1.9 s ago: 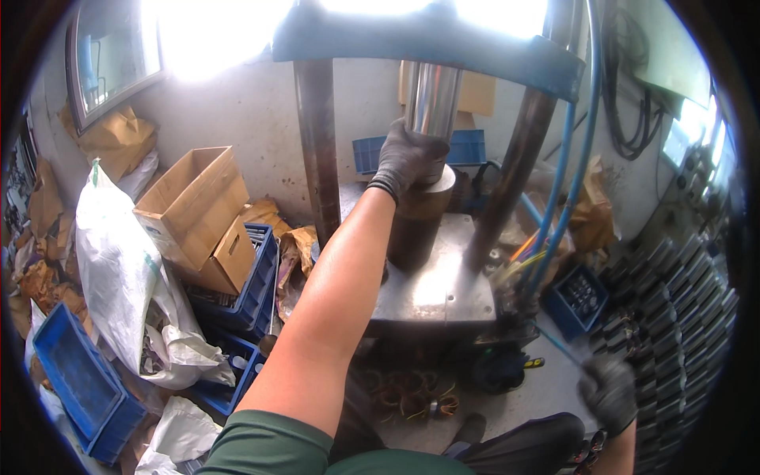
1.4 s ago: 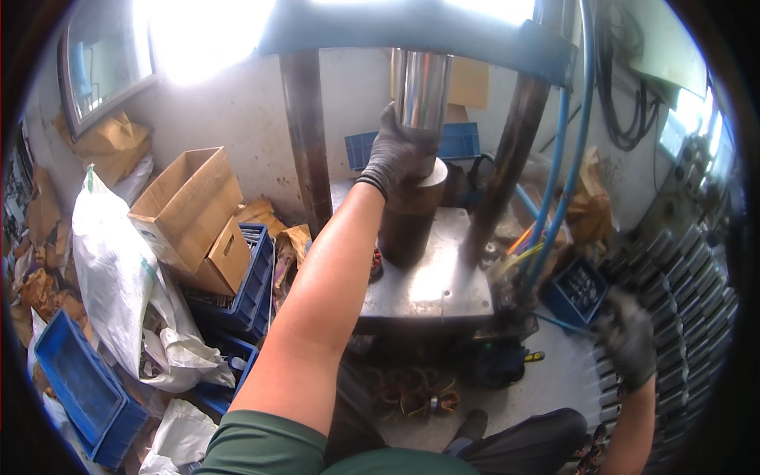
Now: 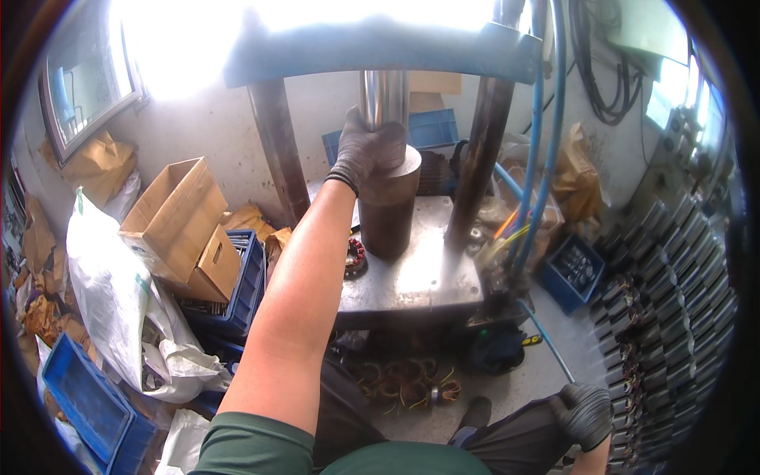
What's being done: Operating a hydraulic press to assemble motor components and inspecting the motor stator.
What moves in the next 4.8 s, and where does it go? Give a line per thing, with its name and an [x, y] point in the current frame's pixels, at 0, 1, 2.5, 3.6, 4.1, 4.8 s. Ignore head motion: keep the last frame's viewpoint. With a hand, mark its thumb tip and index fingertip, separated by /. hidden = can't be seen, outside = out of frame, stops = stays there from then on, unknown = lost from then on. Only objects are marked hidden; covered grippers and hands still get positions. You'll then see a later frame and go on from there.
blue press lever with metal ball knob: [547, 342] [551, 336] [552, 337] [572, 267] [573, 284] [575, 333]
shiny steel motor housing with windings: [386, 101] [389, 115] [389, 123] [390, 118] [386, 159] [390, 263]
left hand: [401, 124]/[380, 111] [404, 130]/[373, 118] [404, 135]/[377, 127] [404, 129]/[362, 108] [413, 188]/[379, 150] [381, 267]/[380, 260]
right hand: [554, 403]/[565, 401] [564, 401]/[560, 391] [571, 394]/[565, 384] [591, 193]/[604, 169] [604, 236]/[611, 221] [390, 307]/[418, 264]

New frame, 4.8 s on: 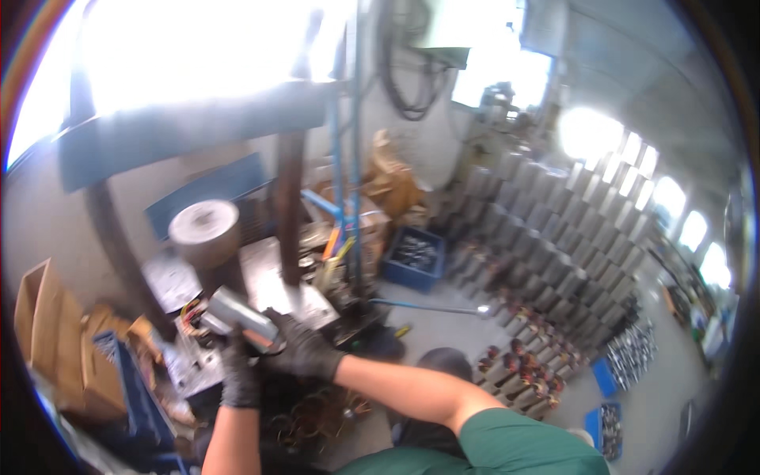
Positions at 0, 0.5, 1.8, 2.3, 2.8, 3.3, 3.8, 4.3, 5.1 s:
shiny steel motor housing with windings: [241, 318] [232, 336] [243, 343] [265, 351] [373, 377] [464, 387] [540, 379] [559, 379] hidden
dull hollow steel sleeve: hidden [268, 345] [217, 202] [202, 200] stops
left hand: [235, 325]/[231, 318] [212, 318]/[207, 313] [206, 306]/[206, 312] [242, 317]/[238, 307] [353, 375]/[361, 358] [332, 385]/[335, 377] [315, 403]/[315, 393] [318, 406]/[322, 393] [222, 328]/[207, 315]
right hand: [259, 357]/[265, 310] [264, 364]/[253, 312] [195, 229]/[221, 188] [262, 302]/[265, 281] [375, 362]/[375, 364] [471, 387]/[469, 391] [549, 386]/[549, 384] [570, 374]/[560, 377] [368, 373]/[349, 364]

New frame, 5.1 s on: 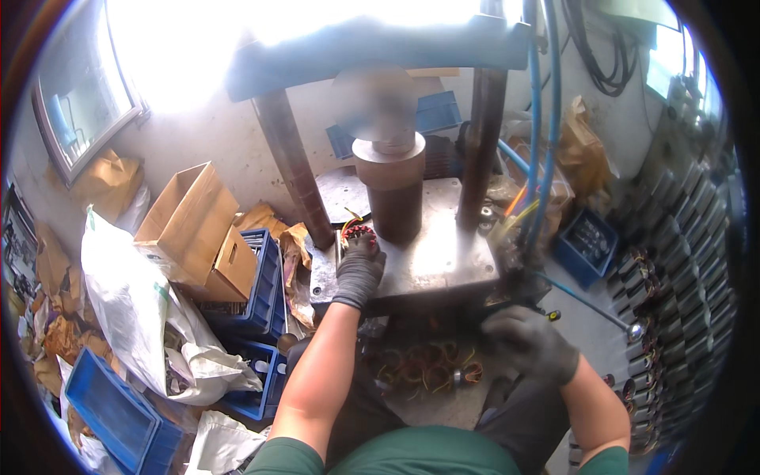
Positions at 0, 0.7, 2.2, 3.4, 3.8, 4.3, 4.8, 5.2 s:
motor stator with colored lead wires: [359, 239] [461, 286] [454, 293] [416, 277] [417, 272] stops
thin metal pick tool: hidden hidden hidden hidden [460, 267] [418, 289] stops
left hand: [380, 251]/[369, 235] [457, 322]/[466, 294] [455, 321]/[449, 269] [423, 288]/[419, 250] [413, 286]/[404, 248] [420, 288]/[395, 248] [424, 289]/[400, 262] [416, 283]/[399, 263]
right hand: [502, 346]/[490, 329] [480, 280]/[463, 274] [473, 295]/[476, 263] [453, 298]/[443, 278] [471, 267]/[471, 269] [441, 315]/[434, 304] [431, 310]/[425, 300] [434, 312]/[426, 298]

